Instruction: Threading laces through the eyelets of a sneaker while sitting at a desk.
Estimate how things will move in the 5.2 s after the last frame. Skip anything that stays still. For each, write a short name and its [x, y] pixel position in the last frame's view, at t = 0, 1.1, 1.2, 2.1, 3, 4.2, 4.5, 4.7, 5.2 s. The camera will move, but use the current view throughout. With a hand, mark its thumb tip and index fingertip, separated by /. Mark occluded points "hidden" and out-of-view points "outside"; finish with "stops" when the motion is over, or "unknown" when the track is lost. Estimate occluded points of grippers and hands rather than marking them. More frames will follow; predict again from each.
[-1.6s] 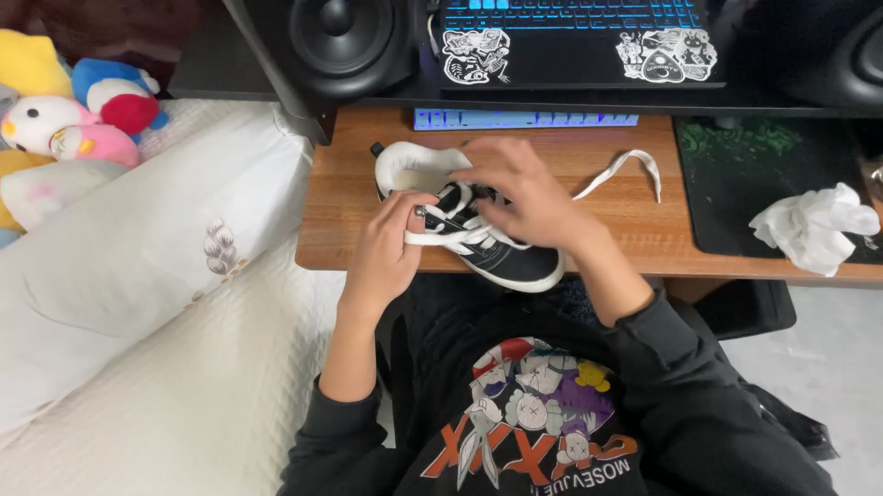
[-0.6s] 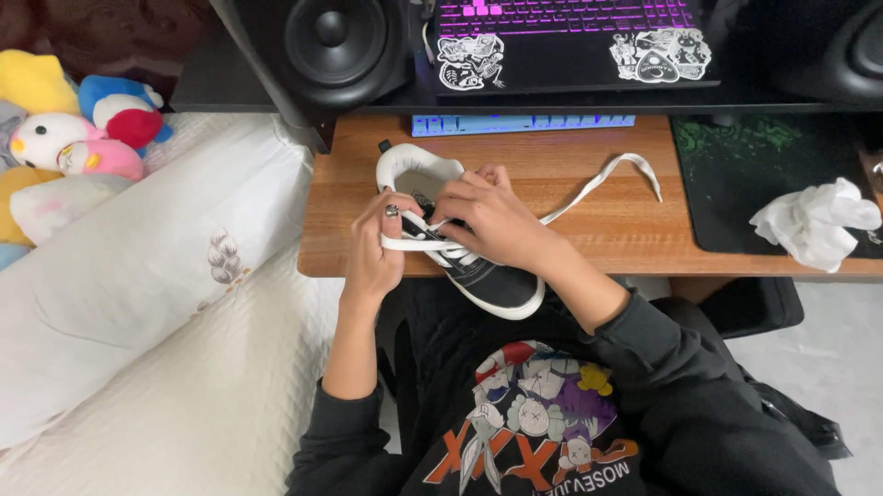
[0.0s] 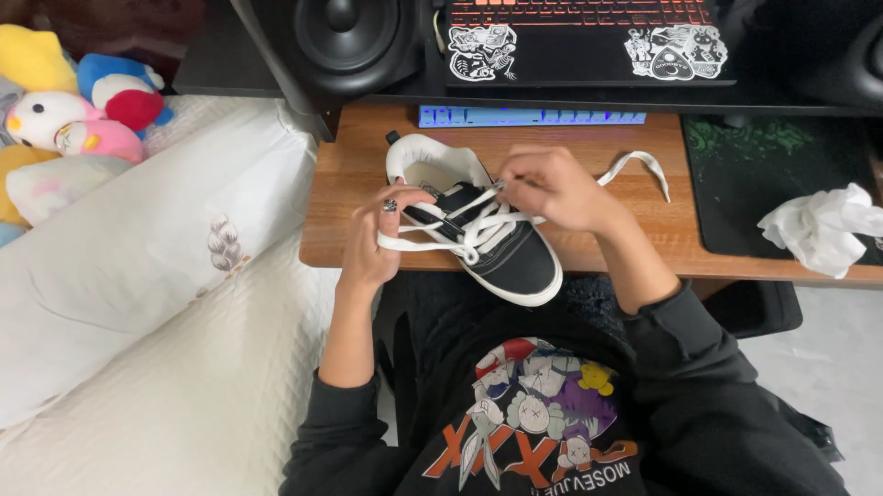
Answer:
left hand: [385, 202]/[432, 206] [398, 207]/[434, 199] [400, 209]/[435, 199] [419, 243]/[437, 202] [436, 260]/[435, 195] [433, 224]/[410, 224] [445, 237]/[432, 233] [444, 237]/[435, 236] [432, 214]/[429, 196]
right hand: [500, 188]/[505, 199] [468, 208]/[467, 202] [470, 210]/[467, 204] [455, 217]/[454, 215] [464, 201]/[470, 199] [450, 217]/[450, 210] [449, 213]/[455, 215] [451, 213]/[450, 211] [453, 217]/[457, 218]

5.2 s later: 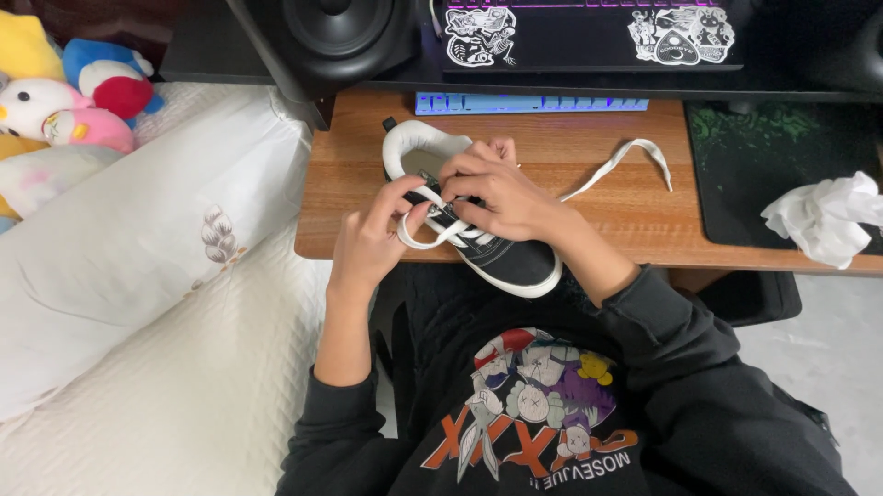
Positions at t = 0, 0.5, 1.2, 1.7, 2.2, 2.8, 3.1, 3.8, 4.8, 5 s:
black and white sneaker: [469, 212] [470, 213] [472, 214] [473, 215] [472, 215] [452, 223] [436, 225] stops
white shoelace: [457, 227] [461, 229] [475, 212] [480, 210] [480, 210] [460, 224] [443, 228] [445, 229] [453, 224] [452, 224]
left hand: [428, 204]/[426, 185] [415, 202]/[432, 171] [436, 200]/[443, 190] [449, 215]/[444, 199] [438, 225]/[442, 206] [414, 215]/[412, 211] [393, 200]/[410, 198] [390, 177]/[387, 170] [211, 216]/[220, 190] [207, 216]/[217, 197]
right hand: [451, 207]/[454, 207] [455, 207]/[462, 208] [490, 153]/[490, 172] [524, 116]/[522, 142] [529, 104]/[530, 121] [516, 123]/[514, 136] [505, 157]/[502, 153] [523, 256]/[521, 250] [701, 156]/[682, 137] [736, 148]/[713, 121]

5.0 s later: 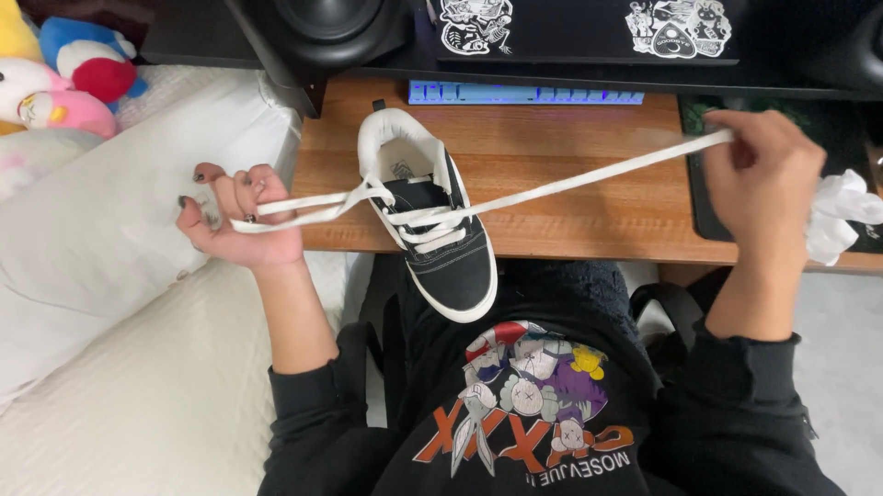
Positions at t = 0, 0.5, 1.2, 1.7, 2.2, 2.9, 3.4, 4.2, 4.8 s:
white shoelace: [444, 216] [456, 216] [456, 215] [458, 222] [456, 224] [461, 222] [503, 247] [470, 217] [463, 214]
left hand: [192, 205]/[203, 185] [243, 176]/[244, 164] [388, 206]/[391, 205] [409, 214]/[399, 181] [387, 205]/[377, 213] [398, 183]/[397, 178] [494, 239]/[500, 236] [419, 184]/[424, 186] [428, 186]/[425, 189]
right hand: [729, 144]/[707, 116] [768, 127]/[765, 151] [777, 117]/[768, 110] [767, 146]/[751, 147] [589, 179]/[586, 197] [549, 188]/[546, 192] [513, 243]/[513, 231] [606, 157]/[598, 175] [574, 169]/[571, 160]

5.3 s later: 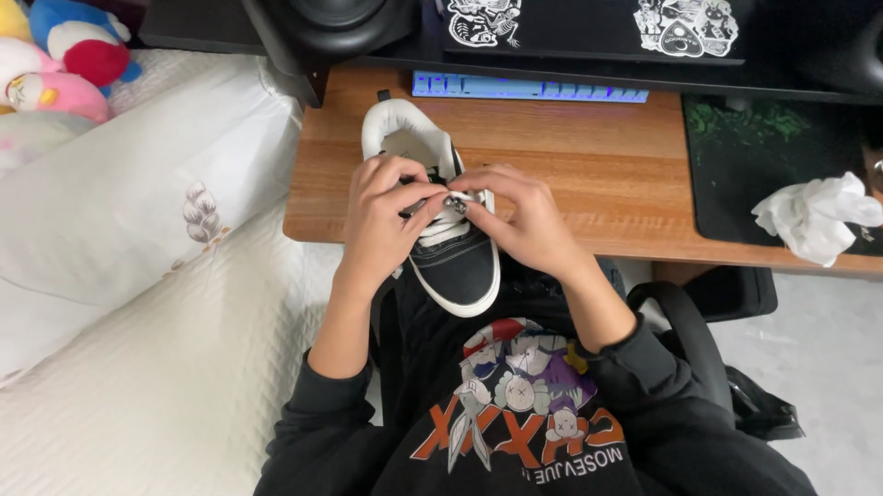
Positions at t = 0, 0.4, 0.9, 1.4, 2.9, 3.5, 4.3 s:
left hand: [444, 192]/[440, 197] [448, 194]/[442, 198] [438, 184]/[433, 177] [434, 188]/[431, 184] [442, 188]/[439, 182] [436, 188]/[433, 188] [433, 189]/[428, 192]
right hand: [463, 204]/[450, 187] [464, 200]/[460, 192] [501, 143]/[491, 136] [483, 178]/[483, 169] [459, 177]/[464, 173] [451, 186]/[463, 179] [582, 148]/[589, 135]

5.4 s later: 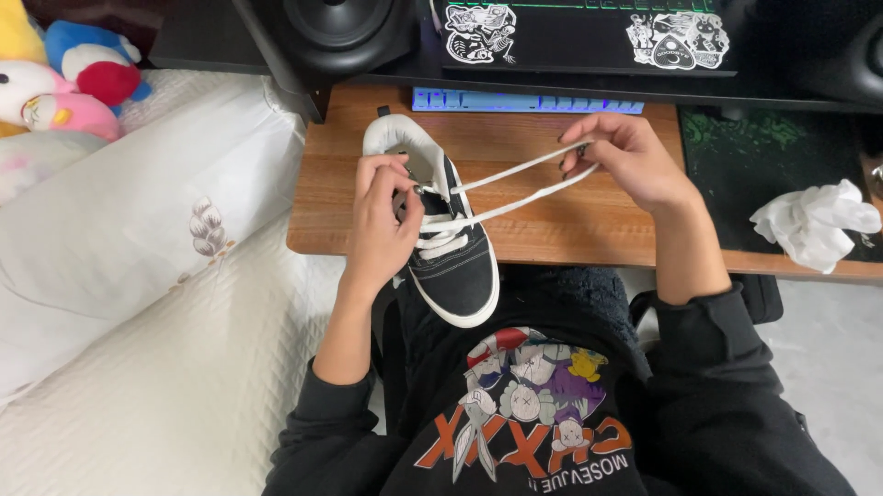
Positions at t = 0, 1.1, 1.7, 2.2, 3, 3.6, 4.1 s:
left hand: [411, 193]/[408, 194] [342, 161]/[343, 160] [402, 189]/[411, 176] [432, 198]/[431, 194] [420, 202]/[426, 198] [429, 195]/[424, 202] [406, 178]/[404, 183]
right hand: [583, 150]/[564, 135] [539, 189]/[558, 124] [545, 187]/[545, 134] [553, 189]/[536, 152] [583, 181]/[573, 162] [577, 213]/[571, 141] [546, 225]/[552, 143]

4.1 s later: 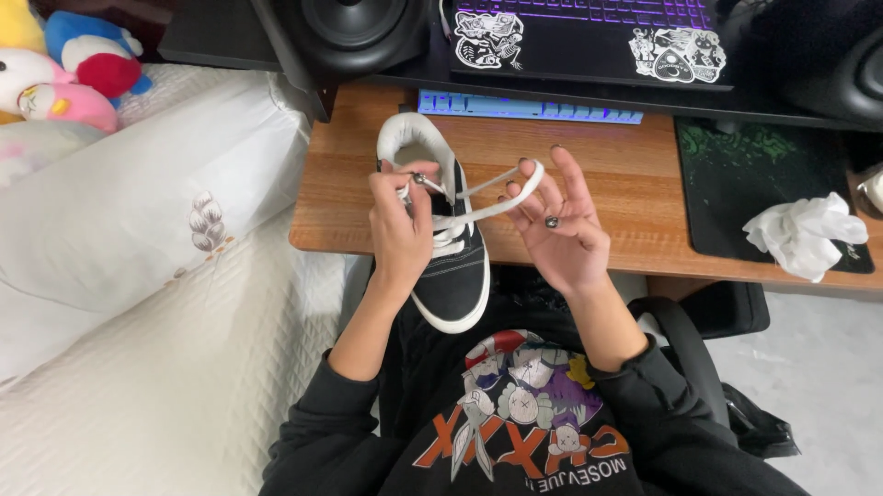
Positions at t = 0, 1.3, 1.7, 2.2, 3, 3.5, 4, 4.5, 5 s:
black and white sneaker: [435, 223] [452, 220] stops
left hand: [413, 179]/[410, 183] [459, 197]/[454, 195] [456, 195]/[458, 192] [433, 190]/[436, 189] [458, 201]/[461, 189] [466, 199]/[467, 196] [461, 200]/[458, 203] [462, 205]/[461, 203] [440, 195]/[440, 201]
right hand: [549, 229]/[556, 149] [544, 209]/[537, 162] [492, 218]/[523, 157] [474, 223]/[515, 168] [483, 203]/[491, 190] [480, 202]/[485, 198] [488, 199]/[493, 194] [475, 202]/[487, 199] [481, 201]/[488, 191]

